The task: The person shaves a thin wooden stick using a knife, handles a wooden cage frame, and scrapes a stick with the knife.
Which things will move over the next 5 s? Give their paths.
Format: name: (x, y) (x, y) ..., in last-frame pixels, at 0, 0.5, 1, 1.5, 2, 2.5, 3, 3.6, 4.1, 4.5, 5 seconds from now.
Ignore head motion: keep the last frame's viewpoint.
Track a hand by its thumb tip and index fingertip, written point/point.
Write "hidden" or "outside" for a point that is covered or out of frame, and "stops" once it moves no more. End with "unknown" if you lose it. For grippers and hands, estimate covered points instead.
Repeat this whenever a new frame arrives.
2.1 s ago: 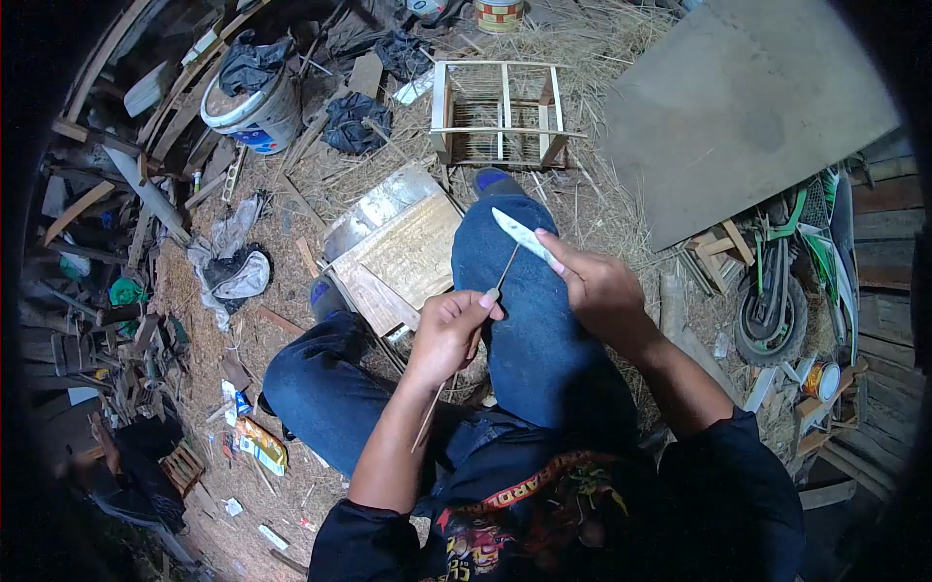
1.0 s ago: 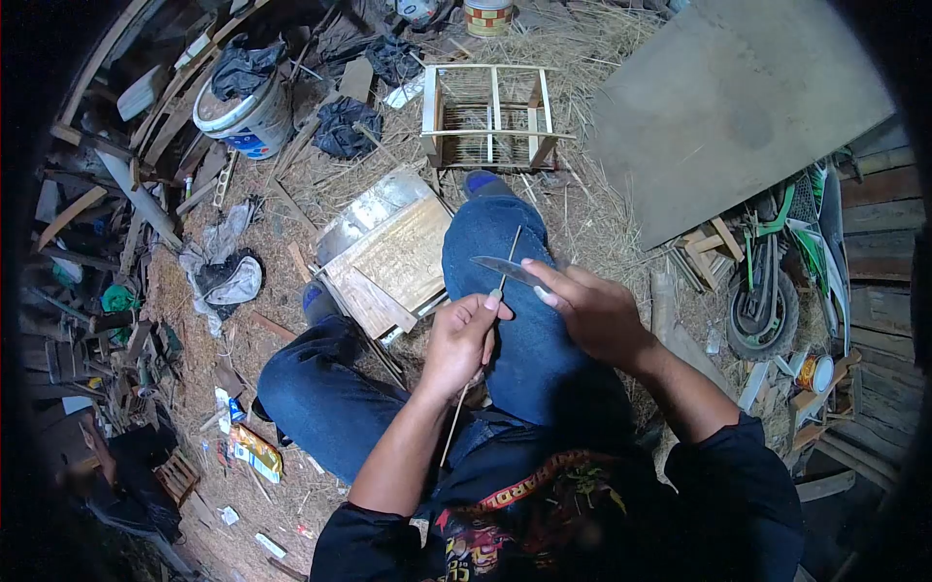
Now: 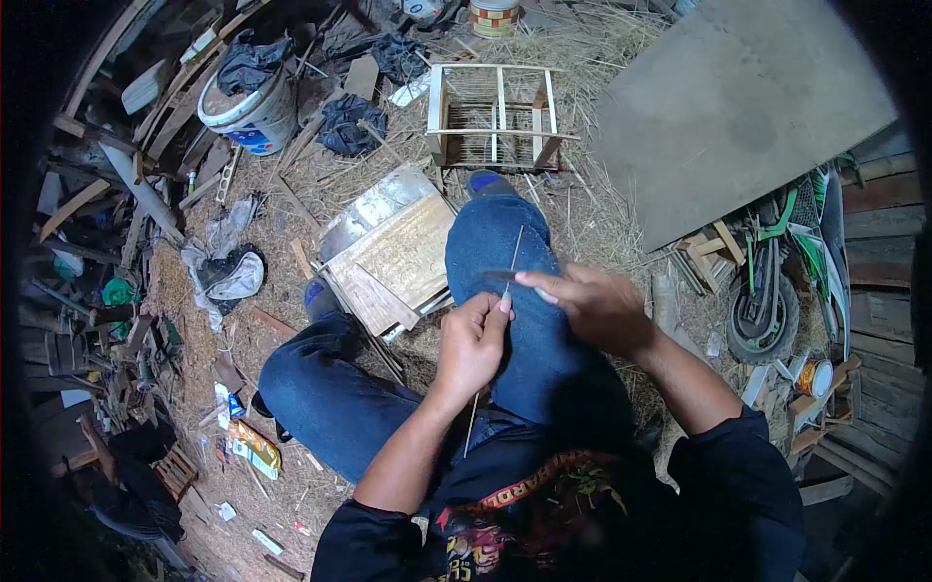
knife with black handle: (532, 281) (525, 284) (549, 257) (516, 248) (318, 226) (342, 236) (371, 286) (444, 250) (440, 237) stops
thin wooden stick: (495, 335) (493, 334) (490, 344) (469, 346) (373, 333) (321, 313) (379, 326) (396, 327) (376, 304) (373, 272) (366, 259)
wooden cage frame: (494, 119) (494, 119) (494, 119) (494, 119) (494, 119) (494, 119) (494, 119) (494, 119) (494, 119) (497, 117) (489, 96)
left hand: (505, 302)/(506, 319) (502, 303)/(503, 320) (500, 312)/(501, 328) (475, 324)/(485, 317) (381, 289)/(397, 285) (292, 281)/(318, 287) (356, 293)/(374, 301) (367, 283)/(383, 293) (353, 274)/(372, 289) (361, 255)/(375, 262) (365, 245)/(382, 255)
right hand: (557, 295)/(531, 280) (546, 294)/(526, 275) (567, 272)/(548, 248) (478, 257)/(489, 263) (354, 195)/(366, 247) (368, 237)/(374, 216) (393, 288)/(388, 268) (459, 257)/(463, 239) (450, 210)/(463, 204) (508, 122)/(525, 123) (503, 97)/(510, 100)

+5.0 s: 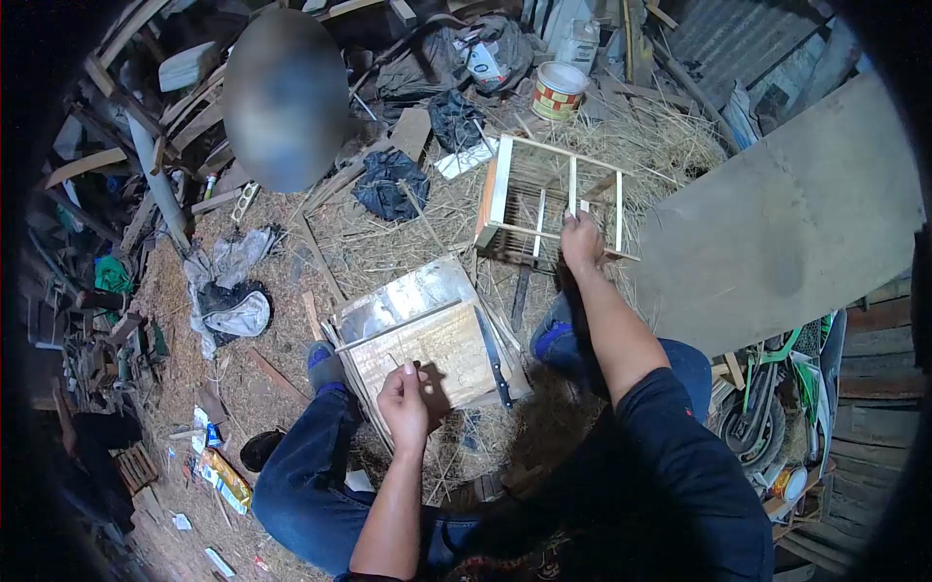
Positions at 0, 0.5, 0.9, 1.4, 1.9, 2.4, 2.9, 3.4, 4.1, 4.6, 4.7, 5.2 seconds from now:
thin wooden stick: (406, 378) (353, 412) (316, 494) (342, 458) (406, 430) (384, 354) (429, 304) (475, 315) (533, 339) stops
wooden cage frame: (550, 204) (504, 198) (414, 361) (407, 394) (409, 391) (409, 391) (409, 391) (414, 386) (409, 406) stops
left hand: (409, 365)/(423, 375) (338, 390)/(366, 396) (288, 463)/(316, 465) (323, 438)/(343, 441) (384, 411)/(396, 412) (336, 355)/(345, 363) (409, 352)/(388, 346) (425, 367)/(402, 350) (402, 366)/(391, 348) (403, 367)/(395, 351) stops
right hand: (569, 215)/(574, 217) (541, 215)/(550, 206) (456, 390)/(467, 362) (440, 436)/(443, 414) (414, 432)/(418, 412) (420, 352)/(422, 340) (448, 306)/(447, 298) (461, 317)/(454, 310) (494, 343)/(484, 339) stops

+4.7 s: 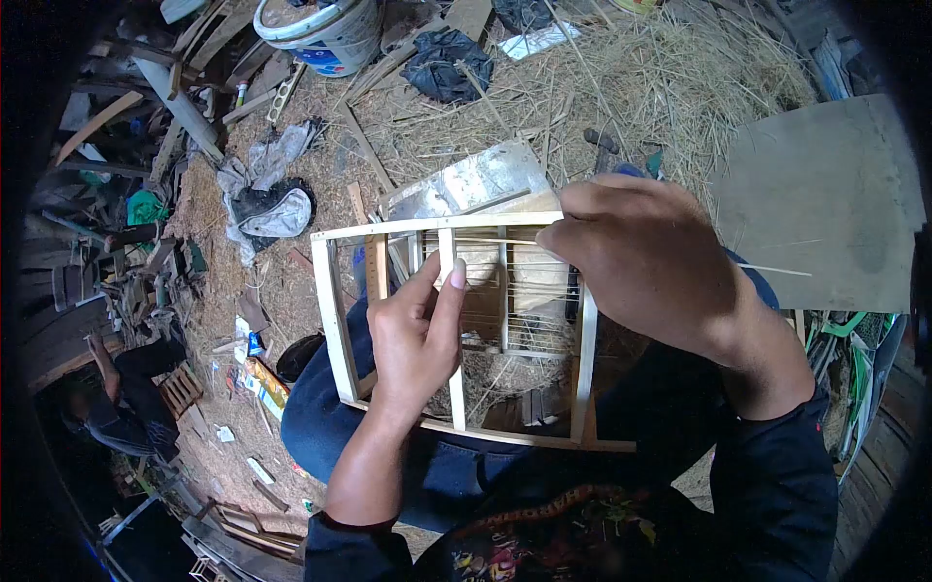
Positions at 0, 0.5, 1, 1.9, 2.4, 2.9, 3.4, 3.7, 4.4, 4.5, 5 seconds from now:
thin wooden stick: (641, 252) (642, 251) (639, 252) (626, 253) (624, 246) (606, 236) (641, 238) (657, 235) (653, 242) (667, 250) (692, 269)
wooden cage frame: (465, 324) (466, 324) (467, 323) (474, 324) (476, 320) (477, 320) (477, 310) (483, 314) (486, 303) (487, 301) (504, 294)
left hand: (457, 274)/(448, 252) (458, 273)/(450, 256) (460, 275)/(452, 255) (481, 277)/(470, 252) (493, 277)/(479, 245) (499, 275)/(482, 244) (495, 257)/(480, 243) (481, 268)/(446, 246) (358, 293)/(345, 321) (359, 288)/(346, 314) (368, 273)/(364, 312)
right hand: (579, 258)/(580, 244) (580, 255)/(583, 245) (581, 253)/(569, 243) (546, 249)/(550, 248) (548, 243)/(551, 241) (541, 244)/(541, 231) (586, 228)/(585, 221) (591, 226)/(600, 220) (607, 229)/(600, 215) (614, 234)/(603, 221) (658, 236)/(634, 223)

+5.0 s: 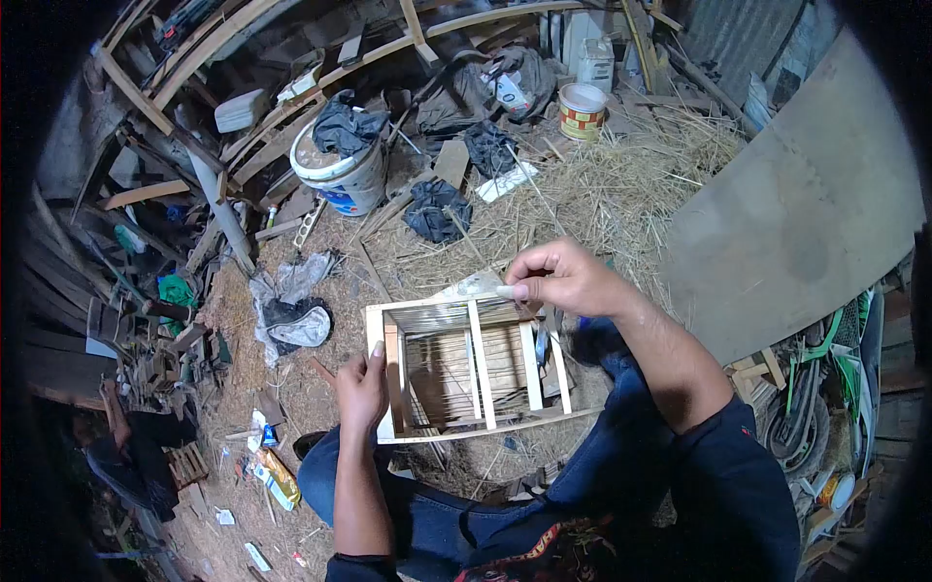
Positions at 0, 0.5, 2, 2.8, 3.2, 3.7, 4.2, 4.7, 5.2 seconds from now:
knife with black handle: (542, 346) (542, 346) (542, 346) (542, 346) (542, 346) (542, 346) (542, 346) (537, 351) (521, 376)
thin wooden stick: (542, 308) (560, 297) (604, 210) (619, 208) (612, 209) (553, 264) (433, 342) (391, 341) (403, 374)
wooden cage frame: (467, 365) (473, 334) (458, 201) (500, 207) (504, 207) (519, 213) stops
left hand: (380, 348)/(375, 377) (368, 302)/(369, 338) (446, 168)/(436, 184) (545, 198)/(533, 204) (563, 206)/(550, 204) (548, 217)/(553, 211) (431, 300)/(439, 294) (381, 318)/(394, 307) (398, 328)/(410, 312)
right hand: (511, 294)/(506, 293) (543, 264)/(538, 269) (603, 178)/(602, 180) (622, 183)/(624, 187) (616, 181)/(617, 188) (555, 197)/(552, 203) (519, 335)/(549, 336) (529, 353)/(545, 354) (499, 336)/(496, 328)

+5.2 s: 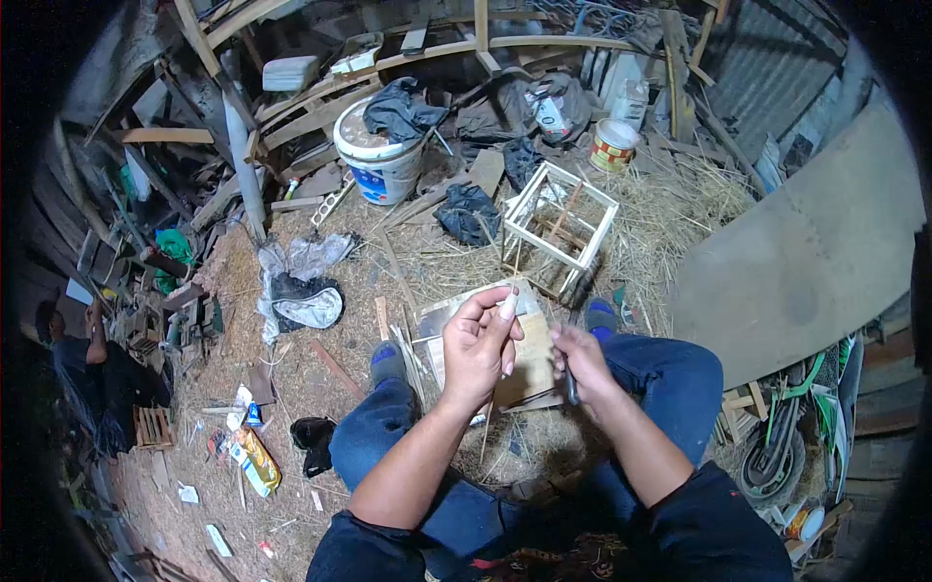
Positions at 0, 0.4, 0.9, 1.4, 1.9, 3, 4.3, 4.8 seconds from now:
knife with black handle: (569, 372) (599, 360) (583, 372) (505, 420) (441, 450) (443, 464) (441, 460) (449, 439)
thin wooden stick: (499, 349) (555, 407) (537, 433) (462, 482) (411, 517) (413, 502) (422, 496) (426, 499)
left hand: (506, 303)/(513, 292) (575, 367)/(584, 345) (560, 389)/(581, 363) (469, 450)/(488, 442) (415, 475)/(425, 483) (425, 474)/(427, 482) stops
right hand: (554, 333)/(547, 327) (633, 396)/(623, 363) (621, 405)/(599, 385) (543, 452)/(509, 439) (455, 475)/(432, 460) (468, 471)/(439, 466) (464, 467)/(443, 457) (473, 458)/(447, 451)

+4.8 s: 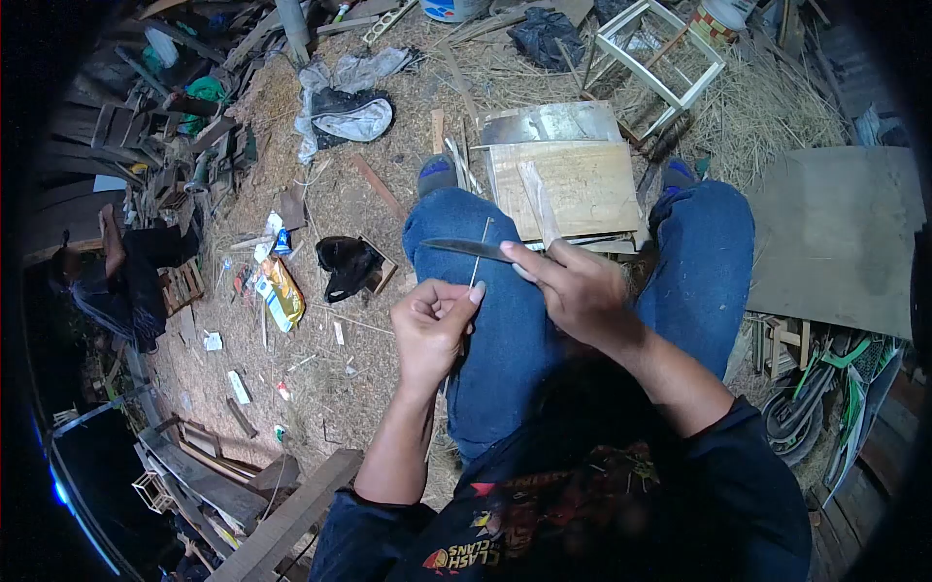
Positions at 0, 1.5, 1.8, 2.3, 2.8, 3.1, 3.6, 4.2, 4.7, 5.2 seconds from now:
knife with black handle: (505, 253) (504, 270) (499, 282) (508, 250) (499, 280) (501, 263) (498, 263) (495, 267) (497, 271) (502, 256)

